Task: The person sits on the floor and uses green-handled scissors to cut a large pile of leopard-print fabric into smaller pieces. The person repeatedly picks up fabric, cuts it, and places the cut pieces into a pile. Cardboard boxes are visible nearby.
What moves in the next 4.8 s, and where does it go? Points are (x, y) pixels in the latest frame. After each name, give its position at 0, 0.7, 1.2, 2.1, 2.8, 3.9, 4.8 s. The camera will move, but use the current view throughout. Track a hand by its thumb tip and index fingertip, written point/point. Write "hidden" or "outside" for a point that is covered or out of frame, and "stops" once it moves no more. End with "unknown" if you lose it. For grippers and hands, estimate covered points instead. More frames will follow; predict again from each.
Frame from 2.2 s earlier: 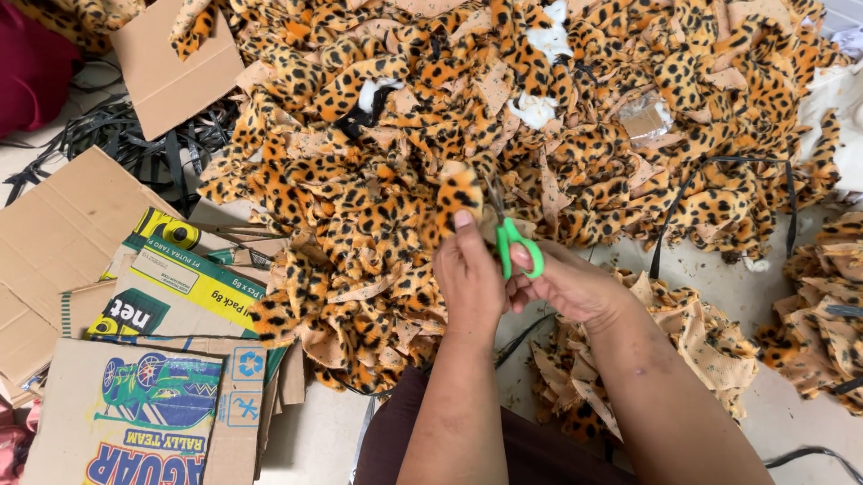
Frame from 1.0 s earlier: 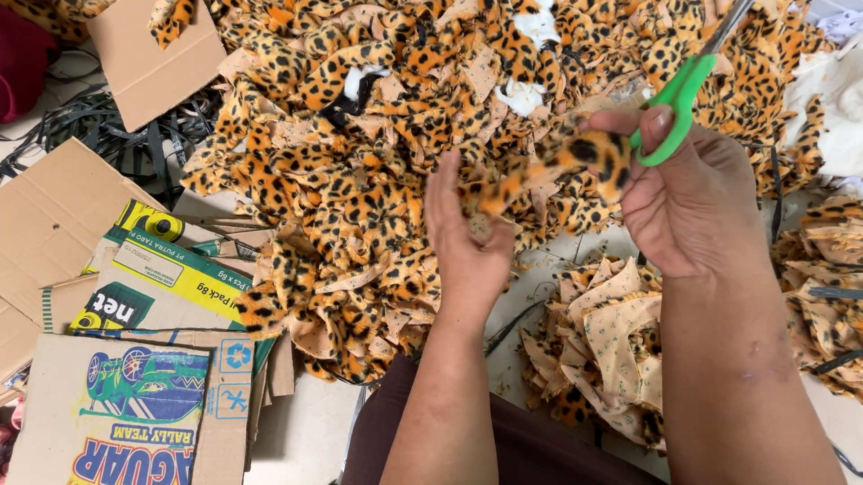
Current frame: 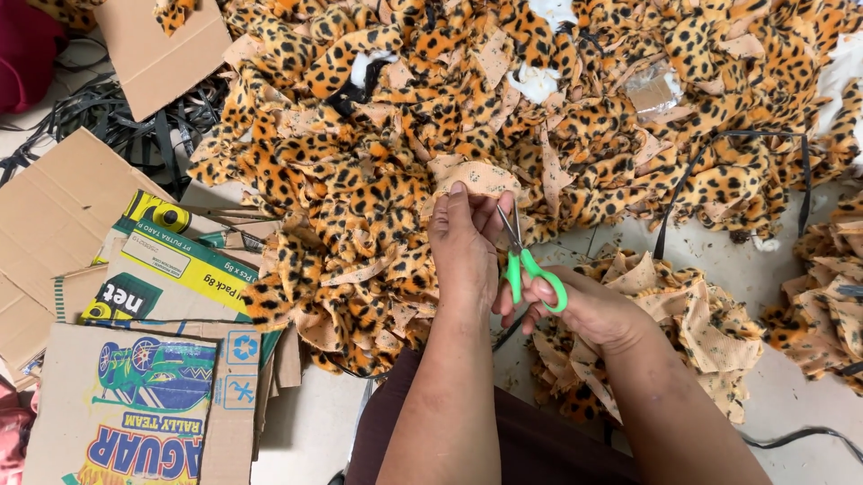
green-handled scissors: (520, 257) (514, 229) (508, 227) (565, 210) outside (751, 368) (842, 366)
wide leopard-print fabric strip: (477, 182) (470, 187) (465, 187) (431, 173) (693, 291) (684, 359) (708, 356)
left hand: (459, 184)/(474, 202) (495, 187)/(486, 205) (491, 194)/(481, 212) (482, 201)/(466, 216) (627, 376)/(686, 368) (659, 369)/(618, 339) (674, 333)/(687, 310)
right hand: (530, 281)/(496, 303) (507, 245)/(491, 267) (510, 245)/(488, 265) (577, 231)/(530, 271) outside/(821, 388) (760, 414)/(749, 398) (826, 384)/(789, 367)

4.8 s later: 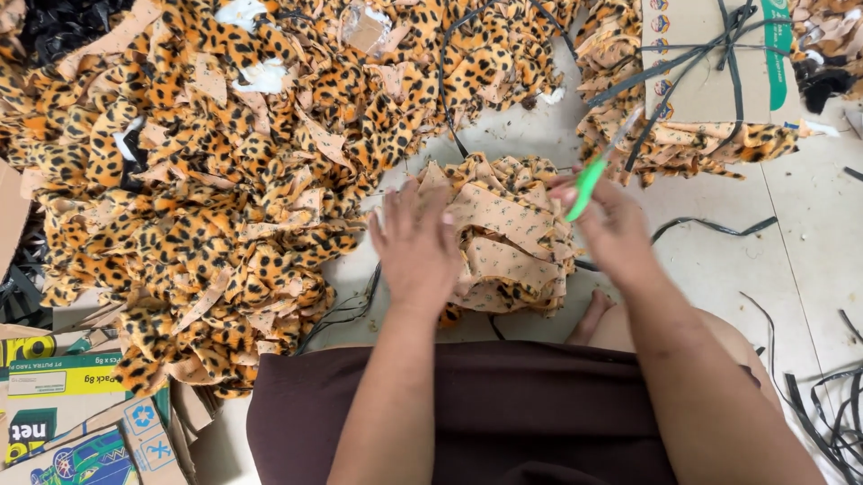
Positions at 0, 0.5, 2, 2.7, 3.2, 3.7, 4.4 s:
green-handled scissors: (596, 168) (505, 226) hidden (371, 272) stops
wide leopard-print fabric strip: (502, 218) (464, 205) (464, 205) (464, 205) (464, 205) (464, 205) hidden
Jaguar Rally Team cardboard piece: (74, 465) (74, 465) (74, 465) (127, 483) outside outside outside
brown cardboard piece with blue print: (148, 445) (148, 445) (148, 445) outside outside outside (316, 249)
left hand: (441, 218)/(445, 193) (490, 249)/(479, 205) (215, 324)/(183, 296) outside outside outside (252, 338)/(204, 298)
right hand: (559, 193)/(551, 194) (475, 252)/(504, 211) (302, 331)/(290, 311) (126, 481)/(118, 430) outside/(153, 476) (132, 454)/(133, 430) (447, 255)/(444, 238)

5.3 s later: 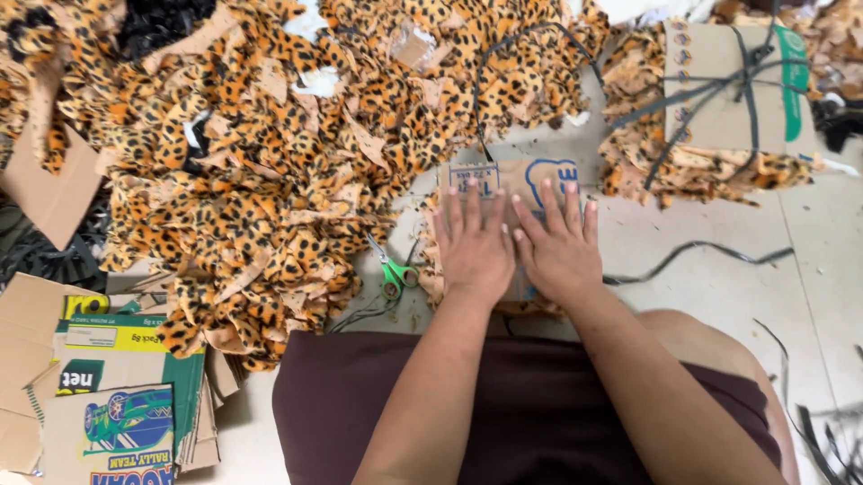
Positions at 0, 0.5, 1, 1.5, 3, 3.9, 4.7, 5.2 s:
hook-shaped leopard-print fabric scrap: hidden hidden hidden (281, 177) (546, 236) (537, 243) (555, 226) (527, 251)
left hand: (507, 228)/(503, 193) (506, 234)/(502, 201) (358, 224)/(366, 222) (301, 216)/(292, 184) (491, 231)/(507, 221) (520, 200)/(520, 177) (531, 197)/(528, 171) (483, 228)/(494, 218)
right hand: (516, 232)/(515, 199) (510, 240)/(515, 206) (456, 252)/(454, 220) (324, 187)/(338, 180) (569, 219)/(568, 199) (544, 199)/(551, 186) (561, 182)/(557, 172) (538, 209)/(548, 182)

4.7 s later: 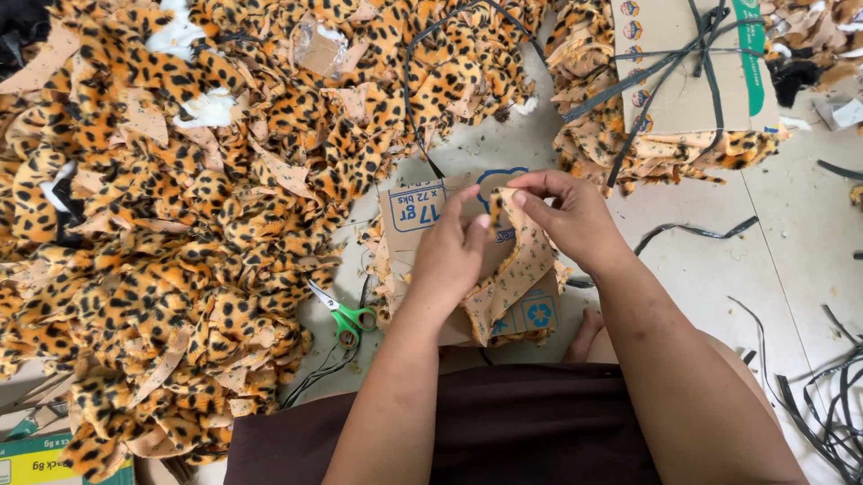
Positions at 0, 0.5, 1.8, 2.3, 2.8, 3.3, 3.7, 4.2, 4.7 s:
green-handled scissors: (338, 311) (338, 311) (338, 311) (338, 311) (338, 311) (338, 311) (326, 316) (310, 324) (338, 285)
hook-shaped leopard-print fabric scrap: (518, 269) (491, 296) (511, 286) stops
long leopard-print fabric strip: hidden hidden hidden hidden (227, 274) (163, 221) (241, 268) (176, 289) hidden
left hand: (484, 223)/(476, 189) (435, 267)/(447, 248) (316, 282)/(328, 268) (267, 302)/(271, 288) (230, 288)/(215, 281) (159, 286)/(159, 272) (231, 294)/(207, 267) (211, 327)/(228, 306) (138, 331)/(115, 325)
right hand: (515, 197)/(510, 184) (495, 230)/(501, 193) (459, 270)/(452, 227) (337, 341)/(335, 334) (231, 300)/(243, 269) (167, 168)/(144, 171) (308, 352)/(338, 357) (300, 343)/(308, 326) (327, 308)/(323, 285)

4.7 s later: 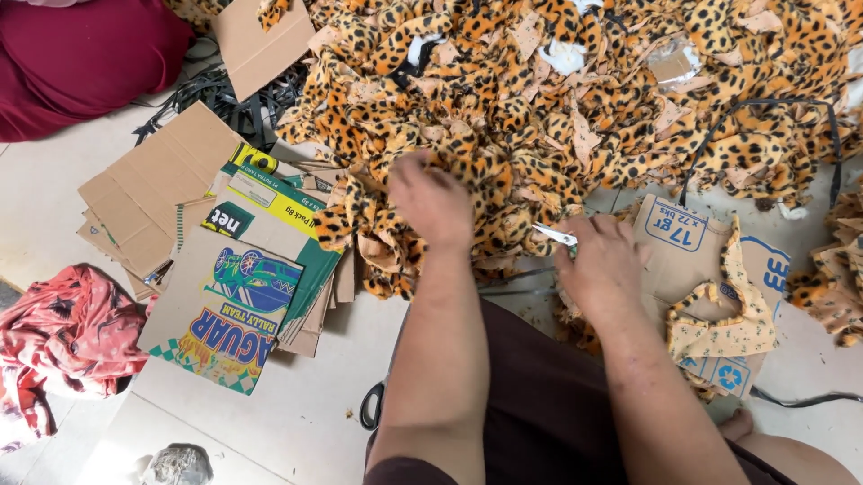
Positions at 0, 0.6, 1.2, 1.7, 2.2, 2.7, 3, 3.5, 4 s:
green-handled scissors: (566, 240) (601, 199) (620, 273) outside outside outside outside outside (706, 211)
curved leopard-print fabric scrap: hidden (457, 167) (553, 156) (851, 312) (830, 288) (820, 262) (773, 255) (778, 258) (652, 257)
black plastic strap: (519, 275) (543, 231) (560, 215) stops
left hand: (432, 171)/(429, 156) (445, 175)/(442, 150) (556, 186)/(550, 162) (835, 326)/(817, 307) (803, 349)/(768, 288) (719, 285)/(721, 249) (691, 269)/(694, 272) (750, 291)/(744, 268) (643, 298)/(624, 297)
right hand: (561, 249)/(565, 232) (624, 198)/(622, 182) (619, 283)/(592, 266) outside/(862, 286) outside outside outside (848, 260)/(827, 262) (705, 228)/(709, 231)

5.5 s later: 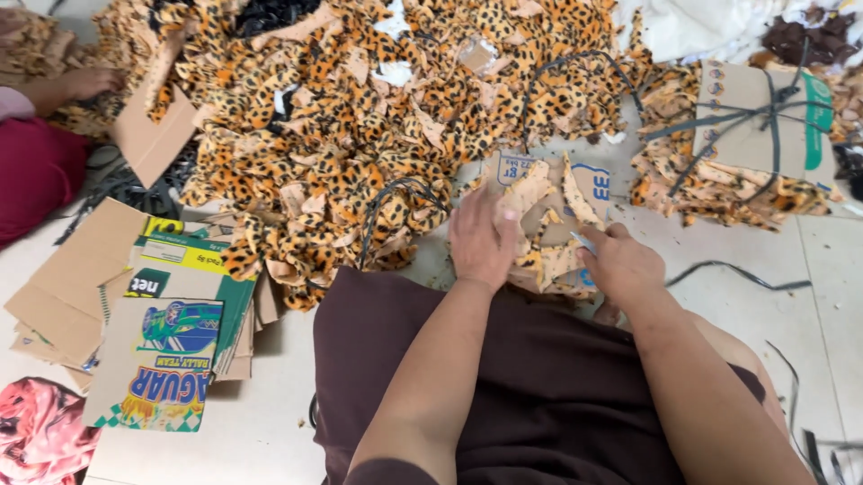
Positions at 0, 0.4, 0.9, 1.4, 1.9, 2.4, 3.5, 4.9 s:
green-handled scissors: (585, 244) (576, 217) (457, 249) (369, 176) (355, 55) (641, 105) (638, 190) (567, 204)
angled leopard-print fabric scrap: hidden hidden hidden (287, 158) (312, 81) (565, 136) (569, 168) (557, 175)
black plastic strap: (388, 189) (345, 240) (428, 258) stops
left hand: (512, 217)/(499, 195) (463, 255)/(441, 248) (330, 175)/(336, 177) (274, 159)/(279, 164) (326, 127)/(336, 130) (551, 183)/(521, 195) (501, 163)/(511, 157) (551, 208)/(545, 175)
right hand: (582, 254)/(583, 231) (561, 217)/(554, 225) (442, 248)/(432, 242) (342, 171)/(342, 164) (314, 76)/(327, 73) (597, 117)/(617, 105) (615, 190)/(636, 180) (577, 210)/(569, 182)

